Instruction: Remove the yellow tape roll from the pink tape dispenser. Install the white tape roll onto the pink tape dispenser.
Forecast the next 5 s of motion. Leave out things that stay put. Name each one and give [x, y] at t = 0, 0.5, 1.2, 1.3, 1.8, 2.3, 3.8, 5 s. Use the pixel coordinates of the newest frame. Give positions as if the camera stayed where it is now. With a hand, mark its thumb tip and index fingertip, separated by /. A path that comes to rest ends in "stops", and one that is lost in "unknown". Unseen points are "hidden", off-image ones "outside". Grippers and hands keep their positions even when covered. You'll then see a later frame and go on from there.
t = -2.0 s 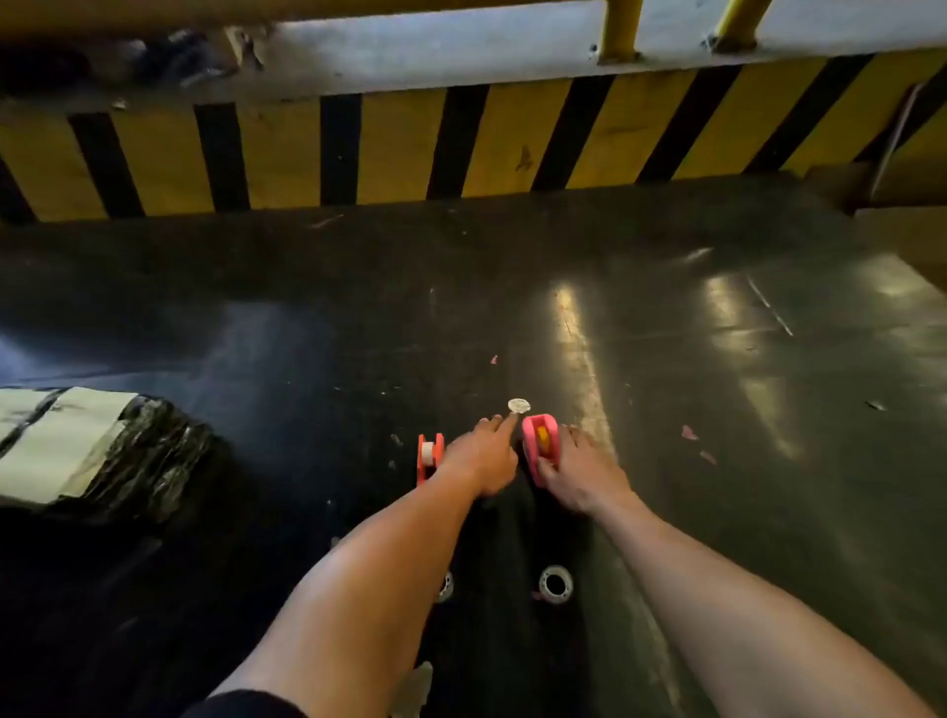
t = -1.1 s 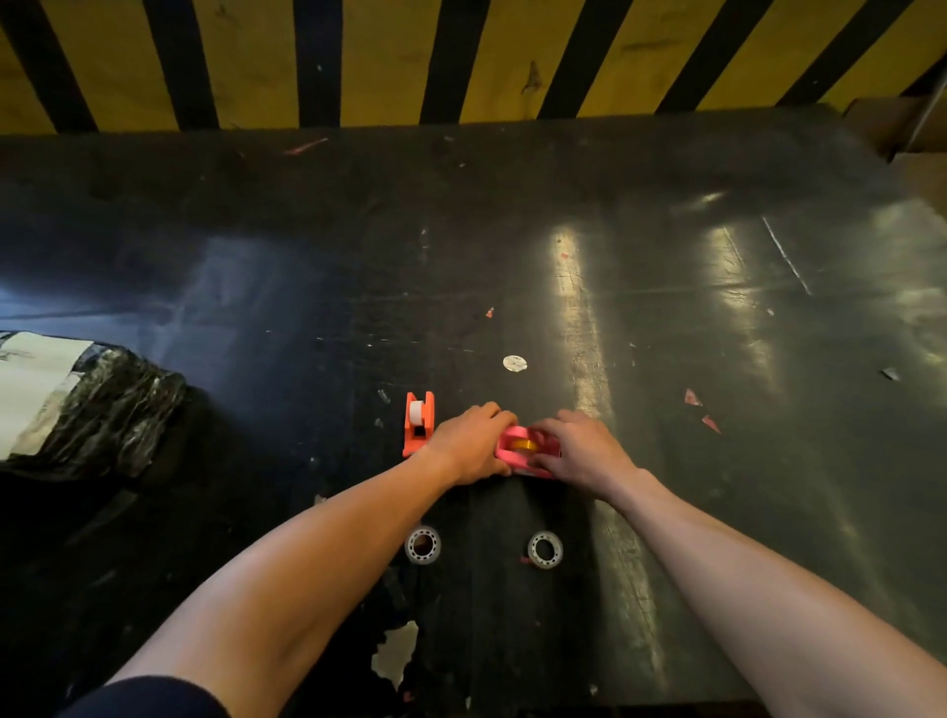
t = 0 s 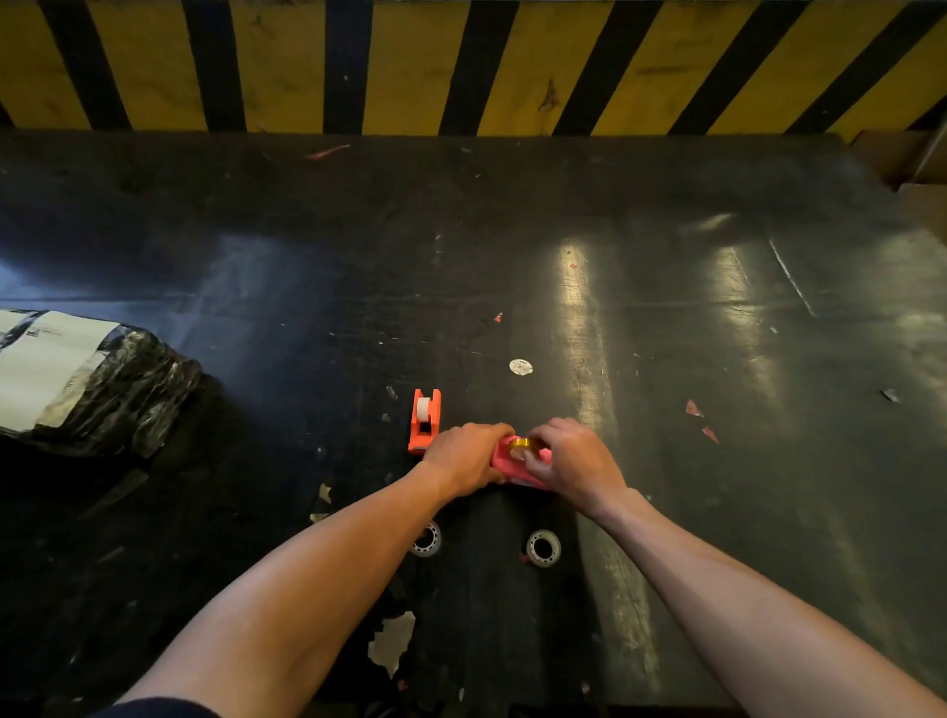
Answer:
yellow tape roll: [522, 444] [530, 469] [602, 539] [601, 544] [591, 545] hidden hidden hidden
white tape roll: [543, 548] [543, 548] [543, 548] [543, 548] [543, 548] [540, 535] [506, 509] [528, 510]
small clear tape spindle: hidden [522, 472] [484, 493] [483, 502] [472, 514] [458, 519] [499, 511] [524, 511]
left hand: [506, 475]/[512, 432] [527, 489]/[536, 454] [486, 495]/[484, 469] [484, 502]/[481, 477] [473, 518]/[471, 493] [458, 522]/[457, 494] [495, 515]/[490, 501] [531, 520]/[531, 500]
right hand: [522, 453]/[530, 442] [529, 470]/[531, 475] [585, 558]/[602, 520] [583, 561]/[601, 521] [562, 534]/[575, 497] [524, 553]/[534, 518] [502, 527]/[497, 508] [528, 517]/[533, 500]

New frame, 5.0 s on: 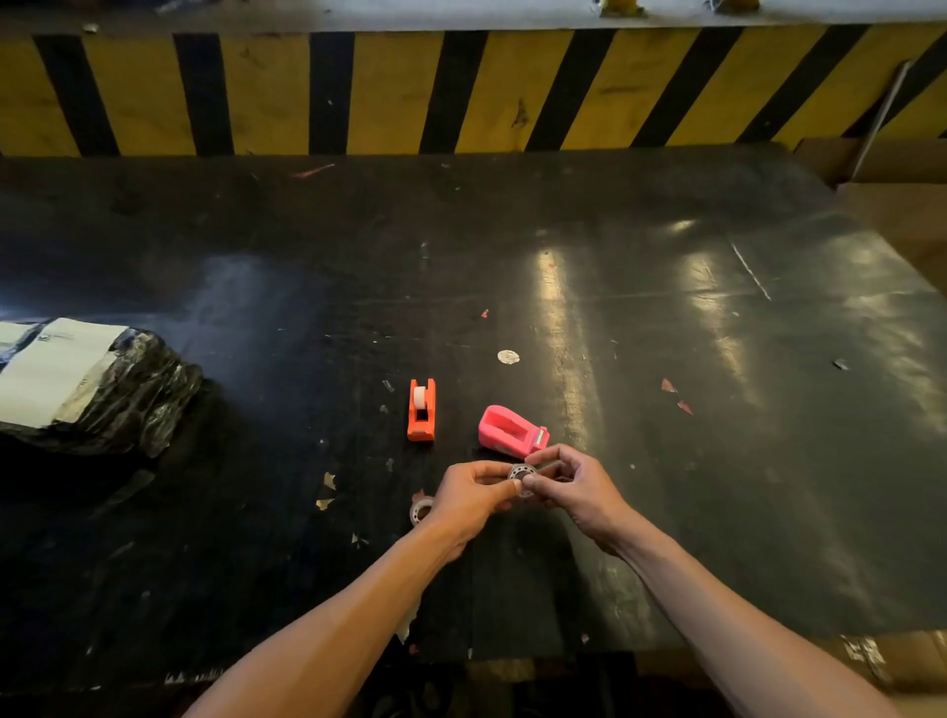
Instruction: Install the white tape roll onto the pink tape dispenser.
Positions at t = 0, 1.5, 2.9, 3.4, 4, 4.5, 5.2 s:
pink tape dispenser: [512, 432] [497, 482] [508, 483] [508, 482] [505, 482] [502, 473] [520, 389]
white tape roll: [522, 477] [497, 469] [503, 473] [502, 473] [503, 469] [505, 469] [522, 383]
left hand: [526, 483]/[525, 468] [492, 492]/[496, 448] [491, 492]/[495, 445] [485, 494]/[493, 445] [474, 471]/[490, 438] [454, 500]/[447, 457] [432, 540]/[423, 491]
right hand: [524, 481]/[527, 467] [498, 483]/[499, 474] [543, 490]/[546, 480] [543, 483]/[538, 476] [504, 480]/[531, 488] [491, 499]/[518, 474] [499, 405]/[535, 399]

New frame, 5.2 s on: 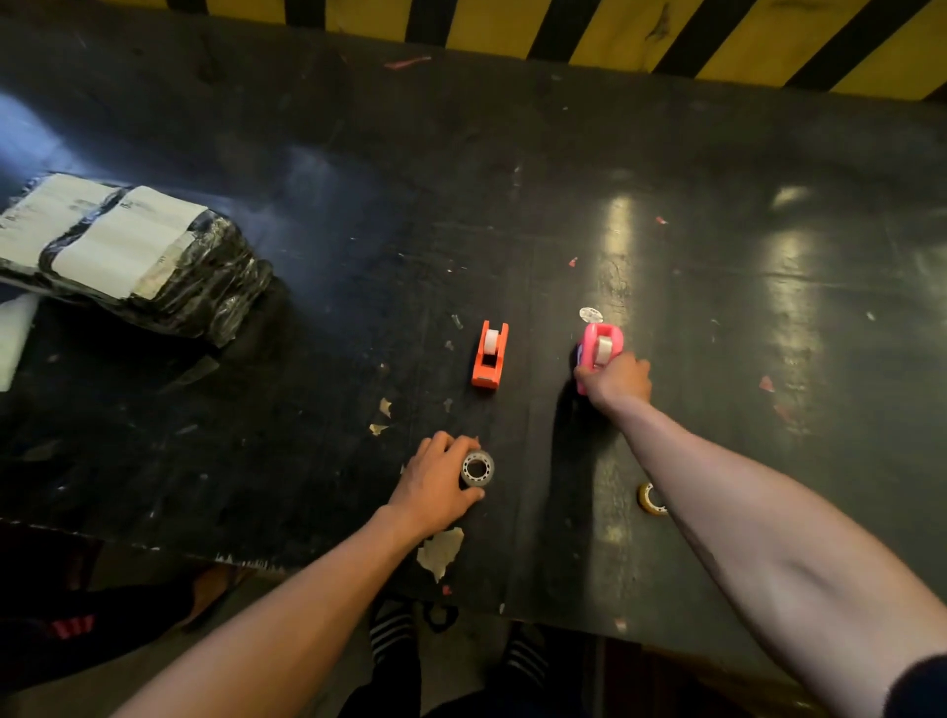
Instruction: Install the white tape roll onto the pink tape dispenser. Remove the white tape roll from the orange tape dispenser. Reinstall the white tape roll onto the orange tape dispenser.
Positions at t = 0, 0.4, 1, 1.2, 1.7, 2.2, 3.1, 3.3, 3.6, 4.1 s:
white tape roll: [476, 468] [478, 471] [478, 471] [478, 471] [478, 471] [478, 471] [478, 471] [484, 472] [486, 445] [500, 444]
white tape roll: [491, 340] [491, 340] [490, 395] [499, 416] [538, 439] [517, 455] [464, 534] stops
orange tape dispenser: [490, 355] [490, 355] [491, 414] [498, 433] [543, 461] [523, 476] [566, 484] [568, 484] [573, 487] [558, 481]
orange dispenser side cover: hidden hidden [475, 409] [484, 430] [413, 442] [399, 460] stops
left hand: [480, 490]/[478, 440] [451, 394]/[442, 344] [477, 404]/[475, 401] [487, 425]/[484, 416] [422, 451]/[414, 436] [525, 457]/[527, 425] [495, 483]/[490, 427] [491, 481]/[498, 440] [485, 432]/[486, 422] [497, 428]/[507, 431]
right hand: [573, 367]/[612, 368] [502, 366]/[520, 343] [495, 403]/[501, 398] [505, 427]/[511, 403] [549, 452]/[549, 426] [528, 468]/[529, 439] [571, 478]/[576, 454] [572, 476]/[579, 453] [577, 478]/[581, 456] [563, 473]/[565, 449]

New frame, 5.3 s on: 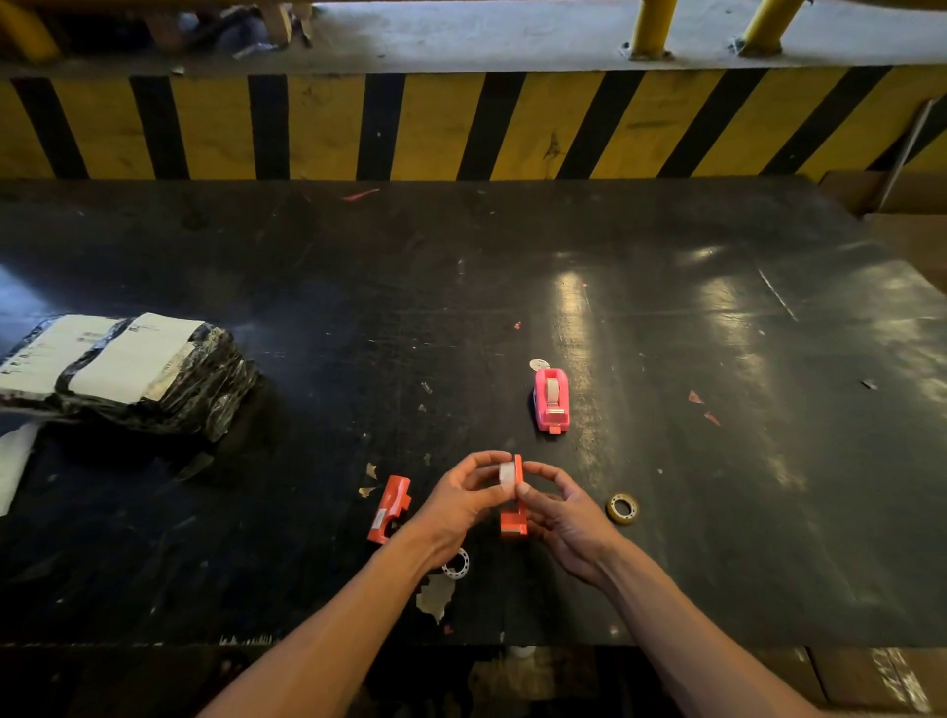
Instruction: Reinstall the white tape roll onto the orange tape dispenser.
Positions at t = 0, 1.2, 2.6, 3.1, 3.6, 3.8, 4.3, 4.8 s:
white tape roll: [507, 475] [502, 480] [502, 477] [504, 524] [494, 491] stops
orange tape dispenser: [515, 499] [506, 501] [502, 496] [515, 536] [506, 495] stops
orange dispenser side cover: [389, 509] [464, 493] [487, 494] [505, 543] [501, 503] [497, 499] stops
left hand: [511, 490]/[513, 459] [465, 489]/[478, 491] [496, 497]/[489, 485] [499, 544]/[492, 460] [500, 508]/[494, 476] [499, 503]/[494, 474] [502, 504]/[494, 480] [502, 504]/[495, 482]
right hand: [515, 492]/[516, 469] [511, 492]/[507, 469] [508, 490]/[506, 467] [520, 515]/[506, 509] [521, 495]/[518, 490] [516, 486]/[515, 494] [500, 476]/[510, 488] [505, 492]/[503, 484]

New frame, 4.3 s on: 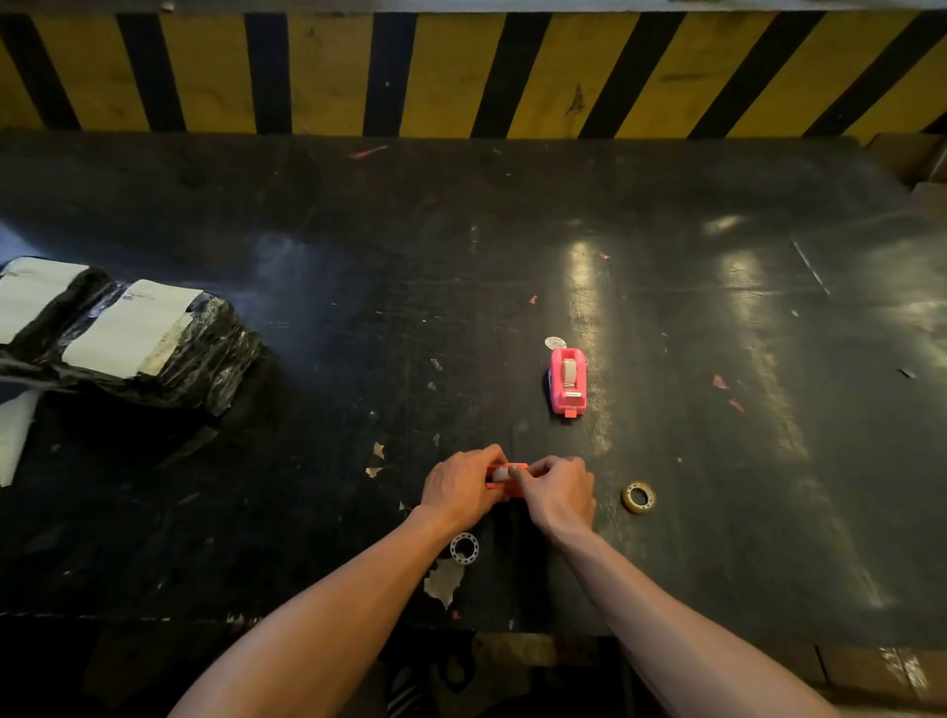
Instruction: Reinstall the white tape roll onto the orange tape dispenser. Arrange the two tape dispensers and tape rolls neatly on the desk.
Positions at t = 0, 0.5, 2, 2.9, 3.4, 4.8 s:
white tape roll: [500, 474] [505, 474] [507, 478] [511, 478] [511, 478] [501, 375]
orange tape dispenser: [509, 478] [514, 481] [512, 484] [521, 486] [520, 486] [501, 384]
orange dispenser side cover: [503, 487] [505, 488] [507, 495] [518, 495] [517, 495] [491, 381]
left hand: [514, 490]/[506, 466] [514, 490]/[507, 467] [504, 488]/[505, 476] [503, 495]/[503, 461] [502, 494]/[502, 460] [449, 487]/[435, 439]
right hand: [513, 462]/[522, 473] [518, 479]/[516, 470] [521, 474]/[525, 463] [577, 468]/[567, 463] [556, 483]/[557, 478] [486, 406]/[505, 394]

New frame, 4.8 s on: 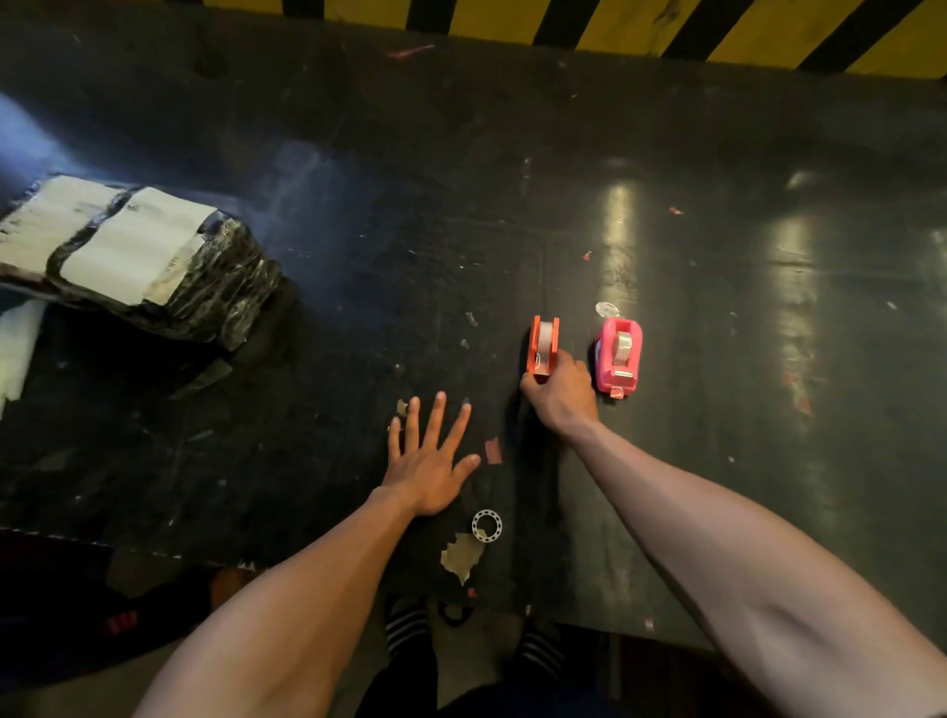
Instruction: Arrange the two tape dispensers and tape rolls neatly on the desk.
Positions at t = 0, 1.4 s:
white tape roll: [487, 526] [442, 353]
left hand: [475, 457]/[464, 403] [443, 365]/[442, 327]
right hand: [524, 376]/[545, 364] [485, 360]/[481, 339]

